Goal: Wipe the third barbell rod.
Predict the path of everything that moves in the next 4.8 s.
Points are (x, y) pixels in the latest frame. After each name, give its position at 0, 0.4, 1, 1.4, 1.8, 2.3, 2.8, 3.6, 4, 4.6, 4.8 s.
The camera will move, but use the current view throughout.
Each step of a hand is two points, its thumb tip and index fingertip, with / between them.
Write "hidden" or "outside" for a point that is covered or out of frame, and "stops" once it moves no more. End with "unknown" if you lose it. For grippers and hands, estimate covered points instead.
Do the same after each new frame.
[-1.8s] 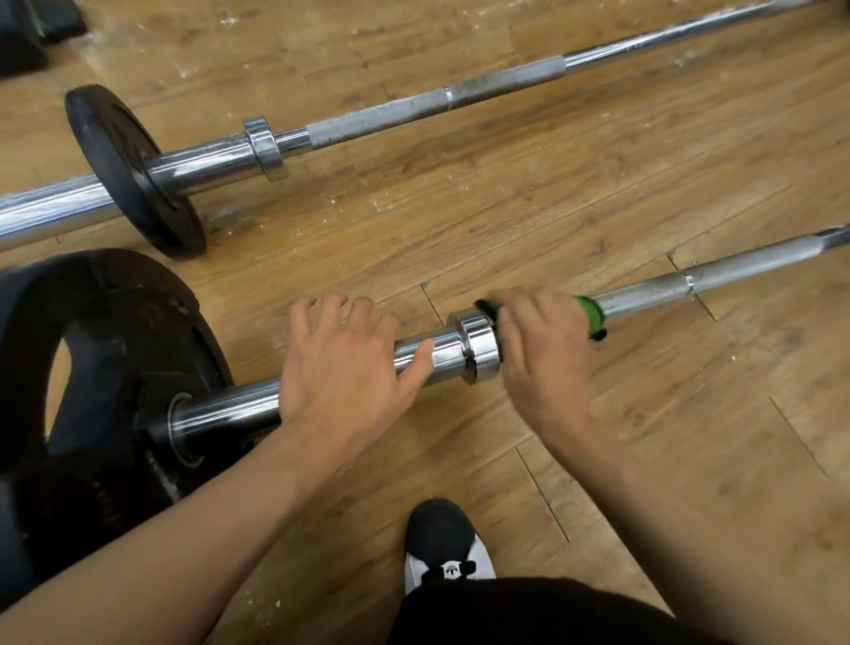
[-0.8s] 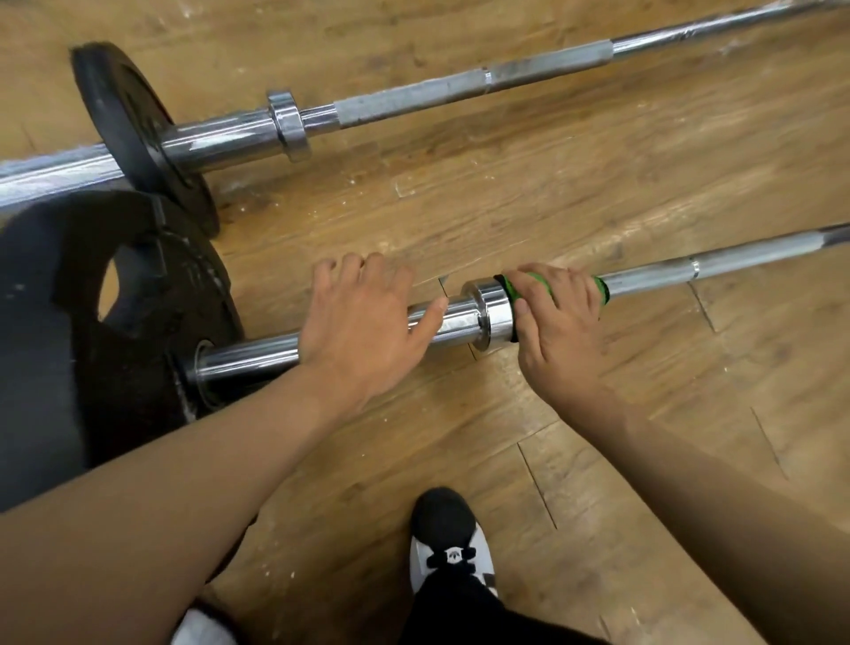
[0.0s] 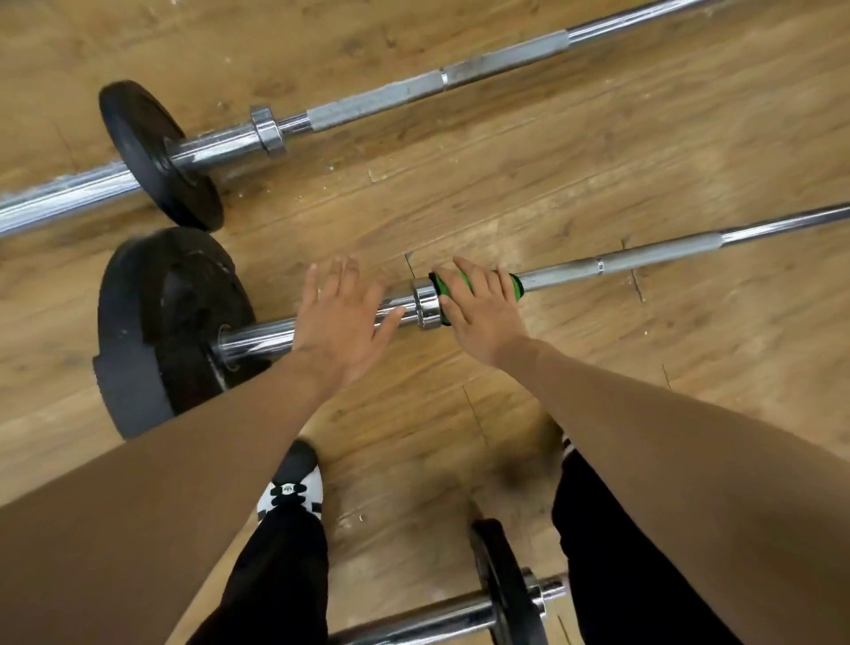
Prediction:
green cloth with black trim: (474, 283) (470, 294) (459, 304) (455, 303) (453, 296) (499, 289) (482, 298) (473, 294) (518, 278) (467, 284) (518, 278)
barbell with large black plates: (425, 303) (539, 286) (542, 295) (537, 295) (540, 289) (472, 304) (460, 317) (452, 317) (477, 299) (449, 303) (476, 299)
left hand: (398, 305)/(382, 275) (442, 292)/(415, 262) (450, 299)/(422, 283) (453, 303)/(422, 274) (452, 295)/(421, 271) (451, 294)/(425, 284) (455, 308)/(427, 289) (457, 306)/(422, 289) (448, 290)/(421, 290) (445, 286)/(415, 283) (448, 291)/(416, 283)
right hand: (448, 293)/(438, 267) (460, 314)/(440, 281) (454, 318)/(444, 288) (449, 314)/(443, 286) (451, 310)/(443, 283) (495, 301)/(486, 279) (484, 310)/(474, 289) (469, 314)/(459, 291) (512, 294)/(506, 278) (473, 304)/(457, 281) (518, 297)/(504, 276)

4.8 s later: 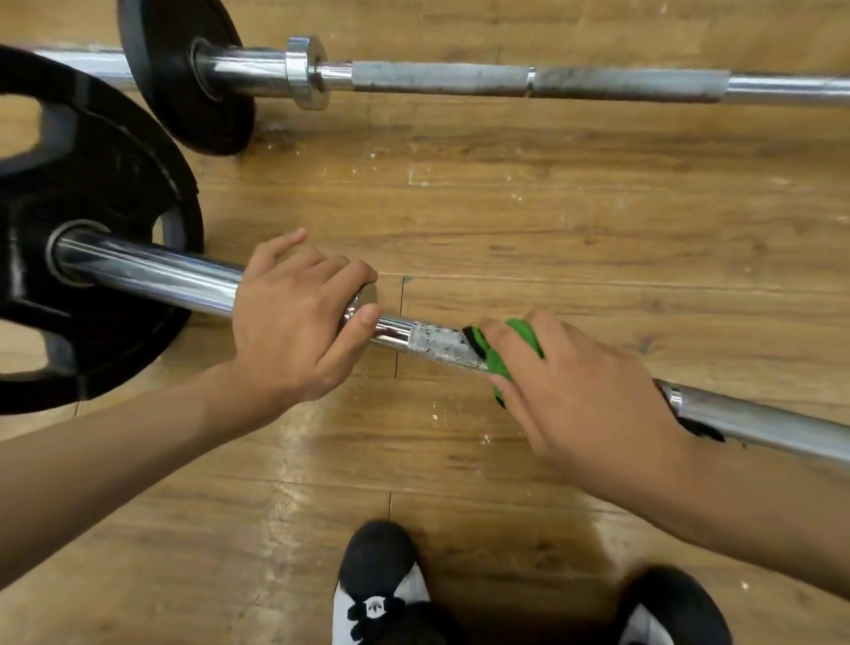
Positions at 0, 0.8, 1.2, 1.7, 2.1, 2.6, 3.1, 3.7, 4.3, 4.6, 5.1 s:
green cloth with black trim: (518, 346) (470, 372) (573, 454) (562, 489) (472, 453) (450, 390) (475, 327) (474, 308) (531, 334) (492, 331) (520, 345)
barbell with large black plates: (432, 342) (355, 354) (415, 426) (406, 467) (370, 443) (361, 382) (365, 304) (386, 300) (425, 318) (382, 317) (413, 331)
left hand: (372, 289)/(361, 283) (345, 336)/(353, 309) (346, 418)/(342, 351) (335, 479)/(339, 392) (337, 453)/(338, 371) (353, 376)/(350, 324) (379, 286)/(362, 267) (387, 301)/(381, 234) (351, 348)/(352, 260) (374, 359)/(356, 268) (379, 323)/(367, 266)
right hand: (502, 372)/(501, 337) (379, 371)/(382, 300) (495, 461)/(494, 401) (528, 512)/(525, 438) (427, 485)/(431, 425) (405, 409)/(412, 349) (408, 335)/(417, 291) (436, 324)/(436, 271) (487, 342)/(492, 291) (430, 328)/(440, 285) (452, 346)/(459, 283)

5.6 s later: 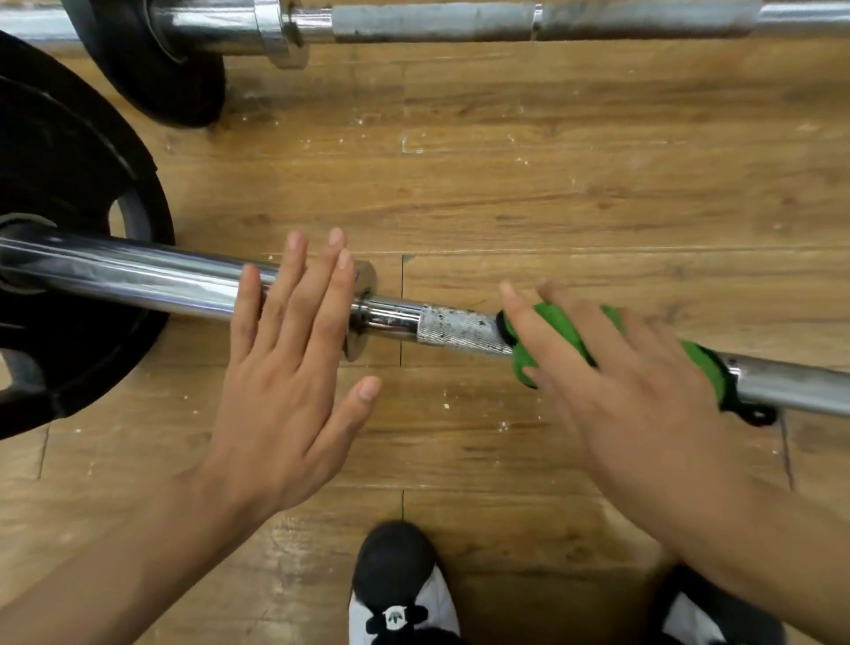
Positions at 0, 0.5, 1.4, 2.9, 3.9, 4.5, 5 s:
green cloth with black trim: (604, 346) (688, 384) (531, 456) (456, 432) (738, 383) (825, 347) (659, 327)
barbell with large black plates: (445, 327) (480, 355) (406, 466) (362, 444) (578, 368) (560, 318) (490, 311)
left hand: (381, 354)/(341, 246) (377, 400)/(342, 284) (362, 472)/(353, 378) (378, 465)/(356, 332) (550, 465)/(507, 323) (509, 367)/(473, 266) (437, 343)/(393, 245)
right hand: (538, 355)/(516, 277) (672, 372)/(663, 316) (451, 473)/(453, 427) (422, 462)/(402, 395) (667, 365)/(661, 325) (761, 323)/(750, 296) (608, 330)/(597, 298)

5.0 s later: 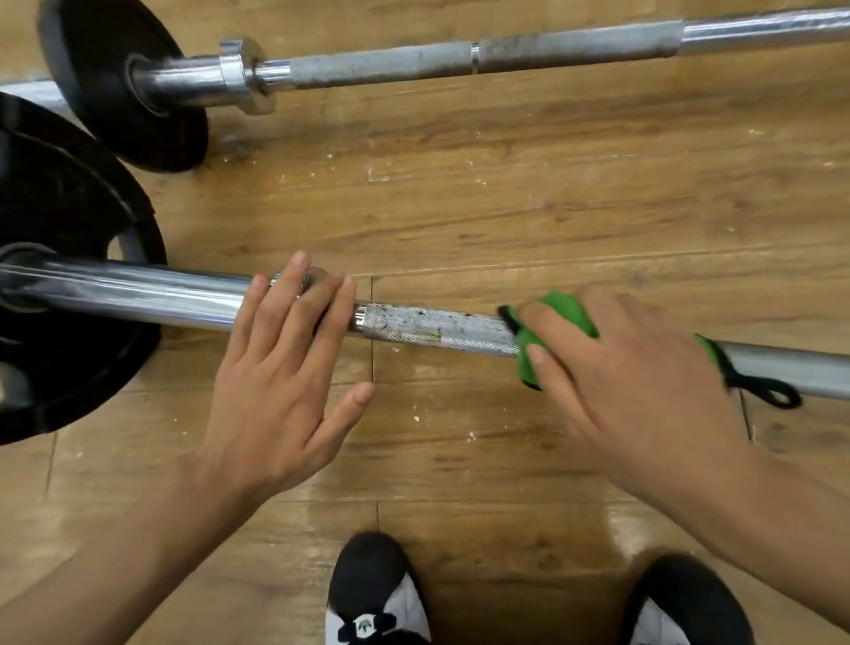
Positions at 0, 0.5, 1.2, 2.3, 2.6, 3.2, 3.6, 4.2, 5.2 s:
green cloth with black trim: (584, 335) (544, 360) (711, 347) (444, 272) (547, 279) (750, 338) outside (820, 489) outside
barbell with large black plates: (428, 327) (411, 352) (457, 320) (368, 264) (420, 267) (520, 310) (588, 363) (616, 442) (621, 434)
left hand: (375, 360)/(338, 272) (375, 405)/(339, 296) (395, 362)/(344, 269) (363, 335)/(355, 229) (375, 329)/(359, 229) (428, 338)/(384, 257) (501, 409)/(493, 313) (533, 467)/(502, 371) (547, 462)/(514, 350)
right hand: (535, 340)/(531, 310) (499, 363)/(498, 332) (655, 348)/(662, 293) (443, 297)/(406, 216) (472, 332)/(508, 234) (616, 348)/(684, 302) (808, 418)/(826, 359) (756, 491)/(737, 421) (762, 490)/(751, 417)

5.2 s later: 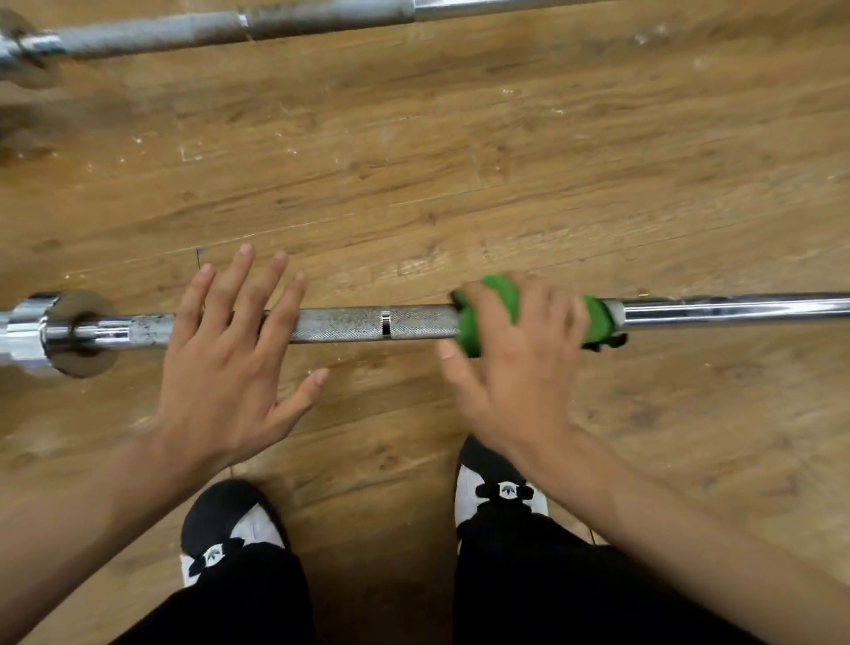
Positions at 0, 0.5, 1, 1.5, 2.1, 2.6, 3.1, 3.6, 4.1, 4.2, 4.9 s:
green cloth with black trim: (525, 314) (637, 268) (460, 240) (380, 235) (468, 263) (624, 319) (432, 376) (484, 364) (629, 302) (629, 295) (597, 226)
barbell with large black plates: (388, 323) (398, 282) (364, 245) (310, 240) (380, 271) (390, 338) (336, 393) (380, 372) (388, 317) (388, 308) (420, 236)
left hand: (326, 355)/(288, 270) (330, 313)/(293, 232) (296, 265)/(296, 200) (302, 260)/(300, 195) (315, 312)/(289, 243) (309, 387)/(285, 307) (305, 438)/(297, 362) (315, 429)/(296, 340) (322, 382)/(288, 287) (341, 364)/(294, 276) (328, 263)/(299, 189)
right hand: (447, 323)/(471, 288) (588, 276)/(605, 247) (415, 255)/(412, 214) (312, 249)/(325, 206) (399, 270)/(422, 242) (593, 308)/(587, 292) (359, 395)/(388, 360) (389, 399)/(426, 343) (569, 312)/(594, 276) (553, 297)/(586, 268) (541, 230)/(558, 190)

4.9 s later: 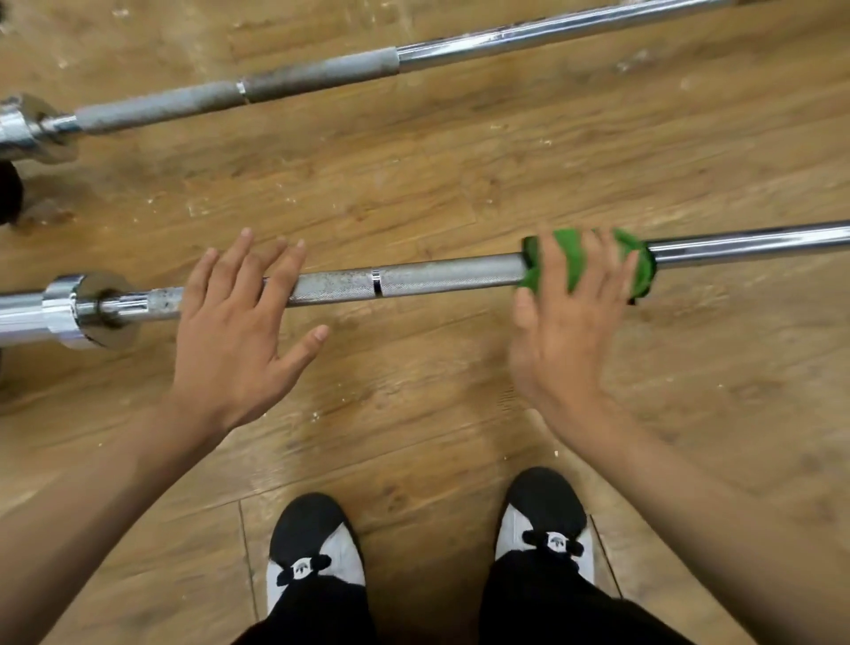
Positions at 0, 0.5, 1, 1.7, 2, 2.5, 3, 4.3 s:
green cloth with black trim: (584, 262) (603, 239) (539, 241) (551, 274) (784, 278) (782, 339) (744, 389) outside
barbell with large black plates: (412, 279) (424, 256) (461, 249) (468, 286) (529, 315) (546, 371) (553, 416) (576, 478)
left hand: (323, 314)/(294, 243) (310, 296)/(290, 240) (459, 258)/(441, 201) (466, 324)/(437, 259) (472, 348)/(446, 289) (501, 365)/(458, 321) (507, 421)/(461, 358) (515, 495)/(476, 428)
right hand: (528, 270)/(544, 226) (560, 259)/(578, 212) (502, 258)/(504, 222) (518, 284)/(512, 256) (753, 253)/(727, 269) (755, 324)/(715, 307) (702, 393)/(679, 348) outside/(801, 399)

